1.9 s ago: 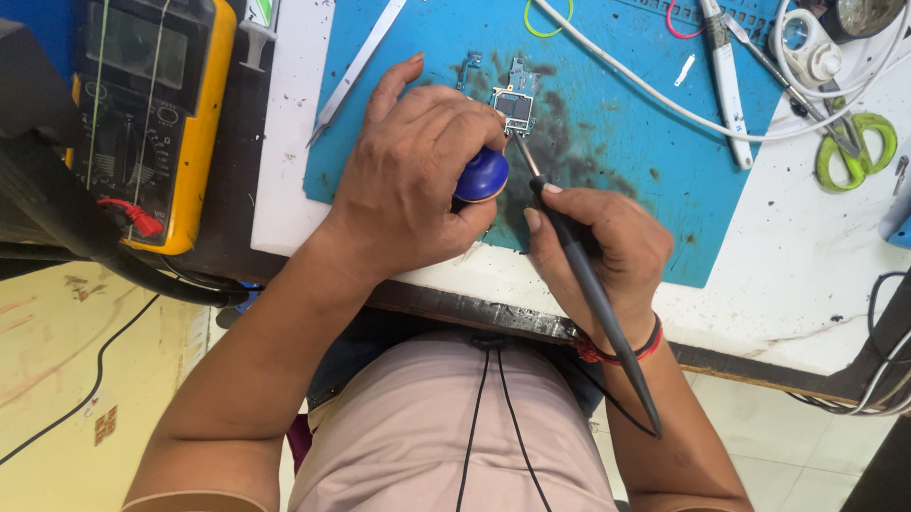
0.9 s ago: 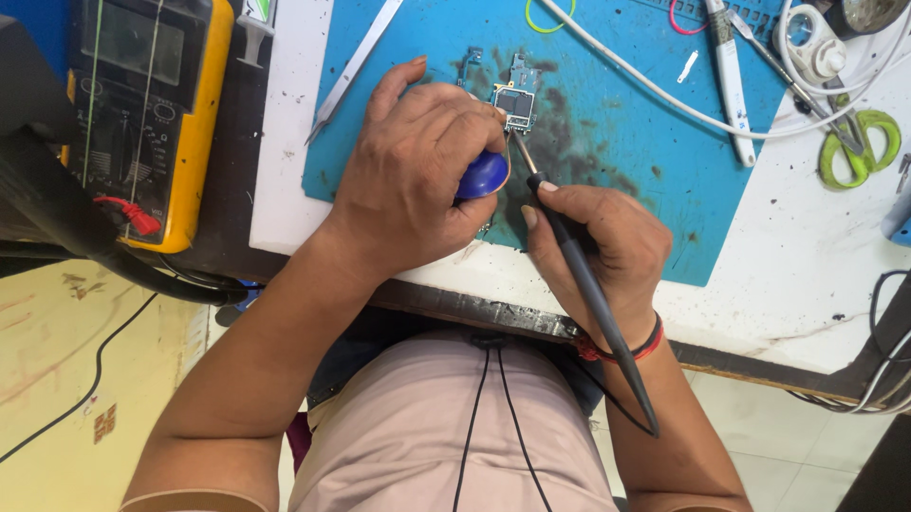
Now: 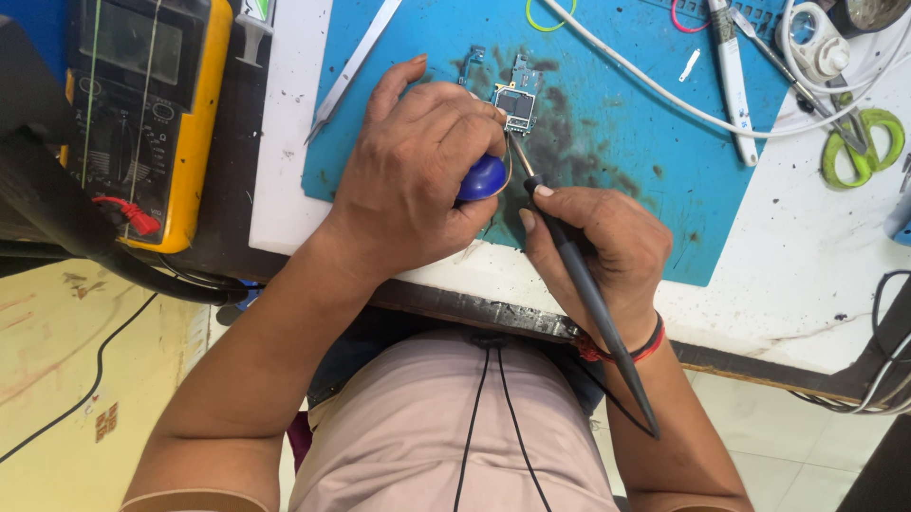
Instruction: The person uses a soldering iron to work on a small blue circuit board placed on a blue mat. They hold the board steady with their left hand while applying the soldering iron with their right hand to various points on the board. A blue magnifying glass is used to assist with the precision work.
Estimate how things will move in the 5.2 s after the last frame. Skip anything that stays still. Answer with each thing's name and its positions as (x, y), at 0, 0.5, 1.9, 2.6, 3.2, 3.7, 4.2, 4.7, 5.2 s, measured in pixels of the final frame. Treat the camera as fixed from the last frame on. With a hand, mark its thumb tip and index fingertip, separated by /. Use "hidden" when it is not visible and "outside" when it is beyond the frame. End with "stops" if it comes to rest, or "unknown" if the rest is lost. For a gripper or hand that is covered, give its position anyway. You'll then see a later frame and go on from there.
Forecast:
black soldering iron: (581, 277) (576, 278) (578, 277) (562, 281) stops
right hand: (528, 215)/(543, 199) (527, 216)/(540, 199) (528, 215)/(540, 198) (522, 218)/(524, 199) stops

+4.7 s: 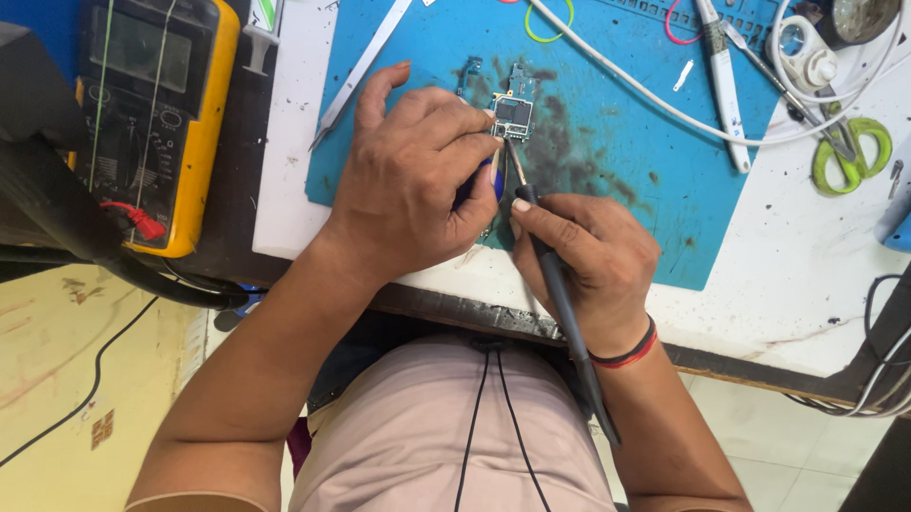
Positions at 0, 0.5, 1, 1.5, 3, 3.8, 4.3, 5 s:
black soldering iron: (557, 287) (558, 287) (557, 289) (556, 289) (550, 291) (601, 291) (598, 294) (591, 293)
round blue magnifier loupe: (474, 182) (475, 182) (475, 184) (475, 184) (475, 184) (483, 192) (484, 191) (485, 199)
left hand: (489, 170)/(490, 150) (488, 171)/(491, 149) (489, 170)/(492, 149) (489, 170)/(492, 149) (489, 172)/(493, 150) (507, 204)/(491, 158) (503, 194)/(486, 170) (508, 208)/(508, 178)
right hand: (524, 228)/(520, 203) (524, 229)/(519, 204) (524, 229)/(520, 205) (523, 229)/(518, 205) (520, 231)/(518, 206) (562, 213)/(591, 207) (554, 221)/(578, 215) (545, 223)/(569, 214)

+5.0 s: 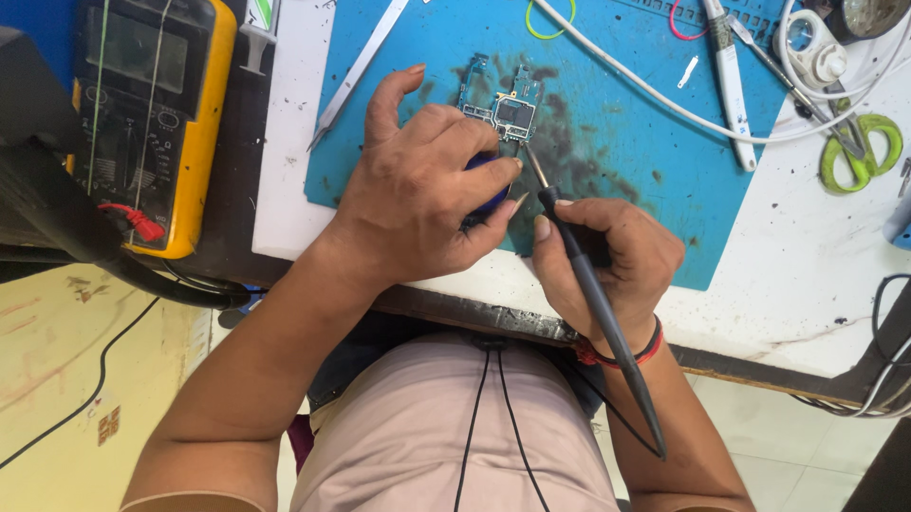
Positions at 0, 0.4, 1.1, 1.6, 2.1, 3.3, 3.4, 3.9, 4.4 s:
left hand: (508, 205)/(507, 175) (508, 208)/(508, 176) (504, 204)/(504, 177) (505, 207)/(508, 176) (515, 216)/(498, 134) (517, 218)/(501, 143) stops

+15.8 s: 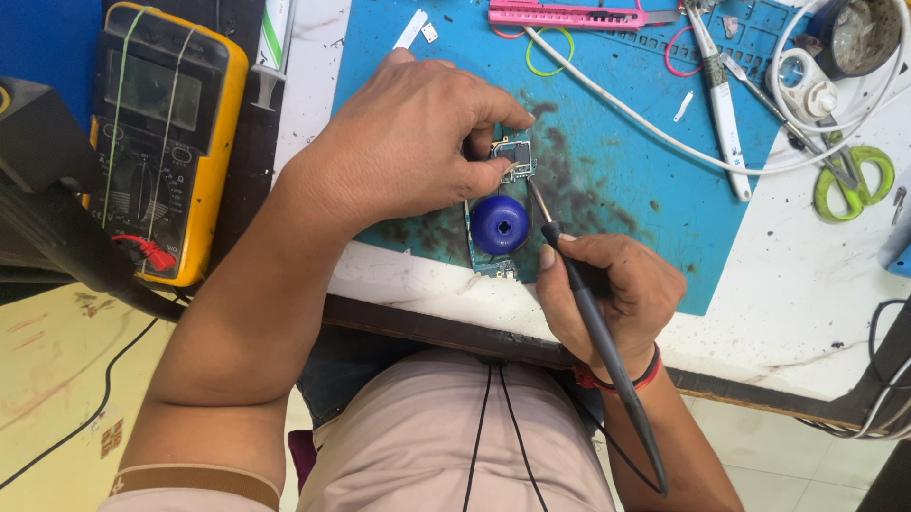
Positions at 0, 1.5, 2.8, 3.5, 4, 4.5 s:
black soldering iron: (595, 320) (594, 320) (602, 332) (624, 328) (627, 329) (616, 329)
round blue magnifier loupe: (500, 225) (500, 225) (500, 225) (500, 225) (497, 227) (473, 219)
left hand: (496, 167)/(516, 127) (496, 166)/(516, 126) (493, 167)/(515, 126) (502, 150)/(522, 112) (515, 267)/(504, 192) (496, 250)/(483, 178)
right hand: (550, 247)/(571, 247) (551, 247)/(571, 247) (555, 259)/(575, 259) (581, 244)/(601, 245) (585, 238)/(604, 241) (568, 244)/(592, 242)

